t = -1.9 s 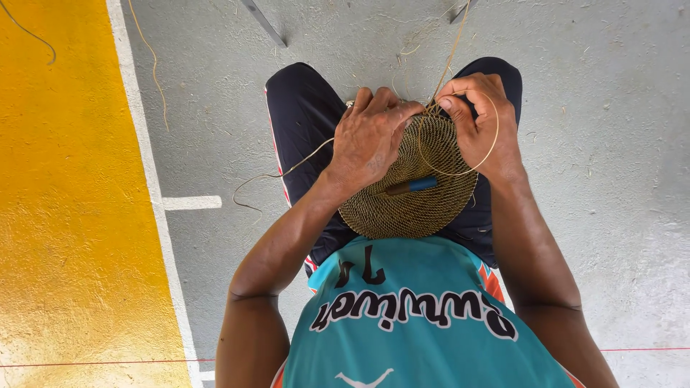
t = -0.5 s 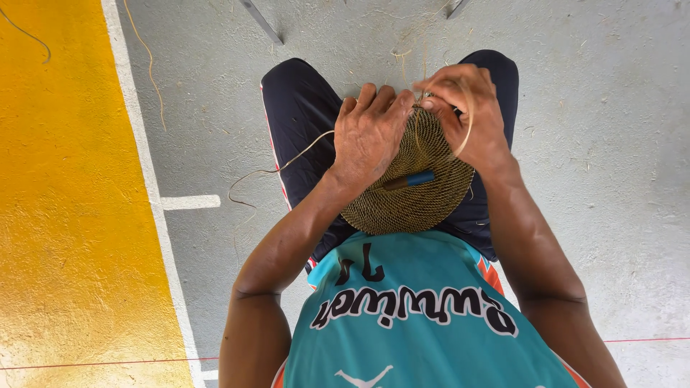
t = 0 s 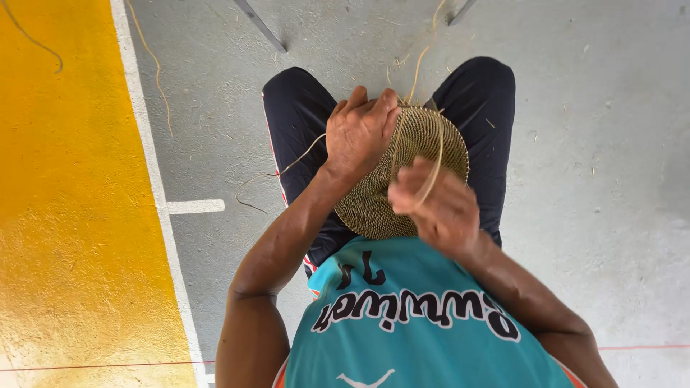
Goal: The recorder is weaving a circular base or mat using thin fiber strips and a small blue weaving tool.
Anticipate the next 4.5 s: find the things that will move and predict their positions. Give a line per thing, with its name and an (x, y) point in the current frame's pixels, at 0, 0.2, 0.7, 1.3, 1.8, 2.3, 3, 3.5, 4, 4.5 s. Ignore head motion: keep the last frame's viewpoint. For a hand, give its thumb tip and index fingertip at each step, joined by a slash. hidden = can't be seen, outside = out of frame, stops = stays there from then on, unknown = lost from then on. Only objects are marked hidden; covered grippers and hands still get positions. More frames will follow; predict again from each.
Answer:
pale fiber weaving strip: (431, 183) (452, 162) (420, 130) (437, 144) (419, 81) (400, 174) (374, 272) (352, 247) stops
darker wavy fiber strip: (272, 175) (272, 175) (272, 175) (272, 175) (272, 175) (272, 175) (272, 175) (272, 175) (271, 169) (209, 118)
left hand: (401, 106)/(390, 102) (403, 106)/(391, 104) (405, 109)/(391, 110) (392, 108)/(389, 99) (392, 103)/(390, 100) (396, 105)/(393, 103) (390, 108)/(389, 107) (391, 106)/(389, 97) (386, 127)/(375, 112) (379, 107)/(376, 103)
right hand: (396, 191)/(393, 182) (398, 153)/(404, 132) (411, 152)/(408, 153) (414, 141)/(416, 139) (396, 160)/(401, 160) (393, 190)/(386, 185) (362, 275)/(364, 255) (401, 186)/(400, 154) (422, 115)/(420, 104) (422, 121)/(419, 111)

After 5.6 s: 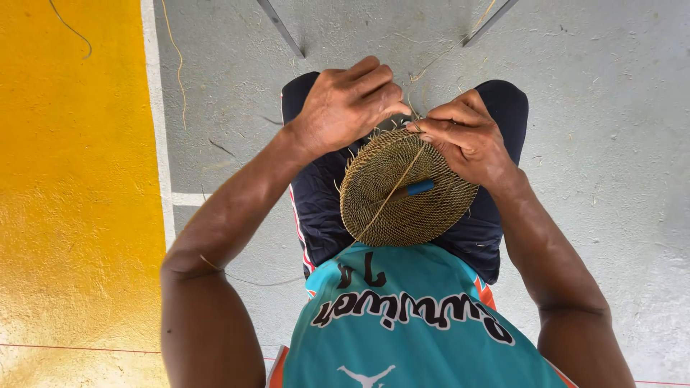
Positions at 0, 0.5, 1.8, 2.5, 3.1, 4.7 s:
round woven basket base: (409, 186) (410, 186) (415, 174) (410, 160) (406, 164) (399, 169)
darker wavy fiber strip: (270, 122) (273, 134) (308, 126) (309, 114) (298, 121) (291, 130)
left hand: (403, 117)/(391, 101) (403, 117)/(400, 110) (413, 136)/(397, 120) (413, 115)/(409, 110) (417, 113)/(406, 105) (409, 101)/(410, 101)
right hand: (420, 139)/(414, 128) (423, 135)/(418, 127) (446, 131)/(458, 112) (429, 114)/(442, 110) (439, 115)/(444, 107) unknown

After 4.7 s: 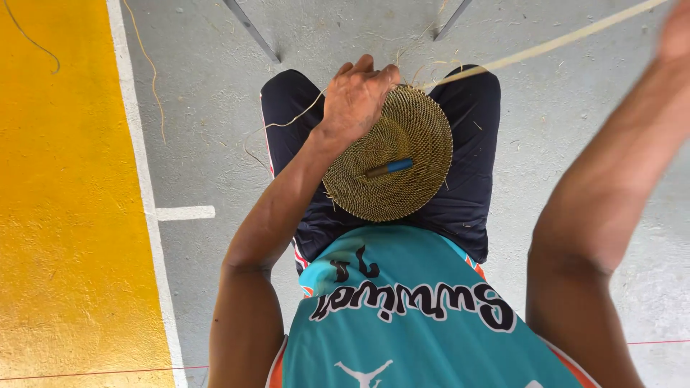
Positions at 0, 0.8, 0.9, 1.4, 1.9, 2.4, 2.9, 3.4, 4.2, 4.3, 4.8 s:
pale fiber weaving strip: hidden (516, 75) (522, 74) (495, 106) (515, 52) (519, 35) (425, 27) (397, 26) (462, 144) (470, 156) (458, 136)
left hand: (390, 84)/(391, 84) (387, 89)/(388, 85) (386, 91)/(389, 85) (390, 91)/(389, 85) (392, 91)/(389, 86) (390, 89)/(388, 87) (388, 96)/(401, 82) (386, 93)/(400, 75) (390, 108)/(383, 81) stops

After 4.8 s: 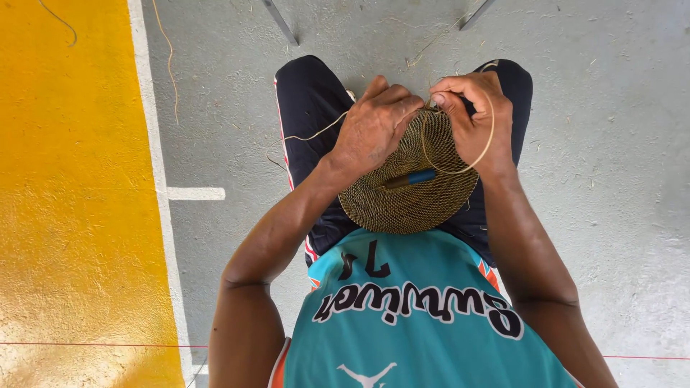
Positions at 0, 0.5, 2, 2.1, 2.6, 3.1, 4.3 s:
pale fiber weaving strip: (486, 149) (489, 140) (487, 108) (482, 109) (491, 111) (481, 117) (469, 36)
right hand: (434, 94)/(435, 88) (429, 94)/(434, 91) (422, 96)/(429, 98) (420, 96)/(425, 98) (421, 103)/(423, 103) (445, 118)/(449, 106) (417, 122)/(418, 119)

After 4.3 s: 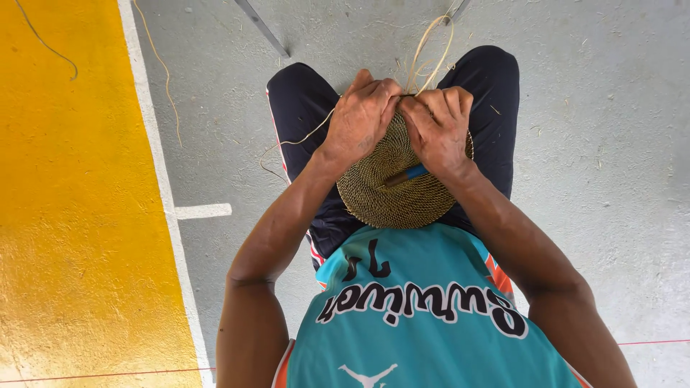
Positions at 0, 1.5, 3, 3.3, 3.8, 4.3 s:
pale fiber weaving strip: (440, 22) (405, 68) (398, 19) (396, 3) (402, 23) (376, 238)
left hand: (396, 97)/(393, 95) (390, 104)/(410, 84) (387, 97)/(398, 84) (387, 96)/(398, 84) (391, 96)/(400, 87) (383, 90)/(394, 85)
right hand: (402, 113)/(402, 109) (414, 81)/(417, 75) (400, 50)/(404, 50) (409, 99)/(412, 90) (396, 139)/(393, 136) (350, 310)/(358, 312)

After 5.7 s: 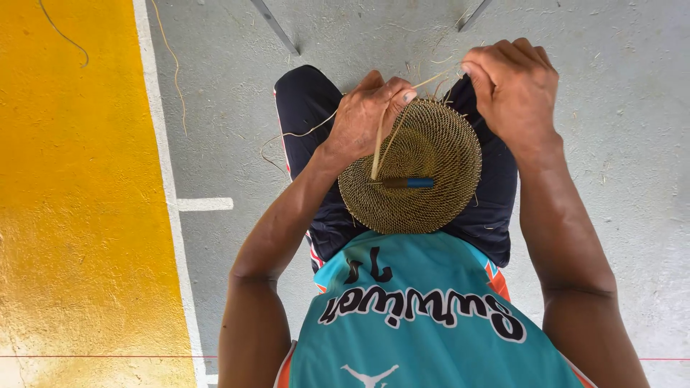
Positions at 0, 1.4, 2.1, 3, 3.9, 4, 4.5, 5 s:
pale fiber weaving strip: (379, 140) (441, 149) (452, 132) (443, 122) (422, 26) (421, 15) (401, 13) (401, 33)
left hand: (413, 96)/(408, 90) (403, 104)/(411, 86) (405, 104)/(403, 92) (404, 100)/(400, 93) stops
right hand: (461, 65)/(469, 68) (420, 80)/(427, 77) (417, 88)/(423, 69) (442, 80)/(455, 45) (416, 77)/(422, 76) (414, 78)/(420, 75) (409, 100)/(415, 94) (413, 130)/(419, 111)

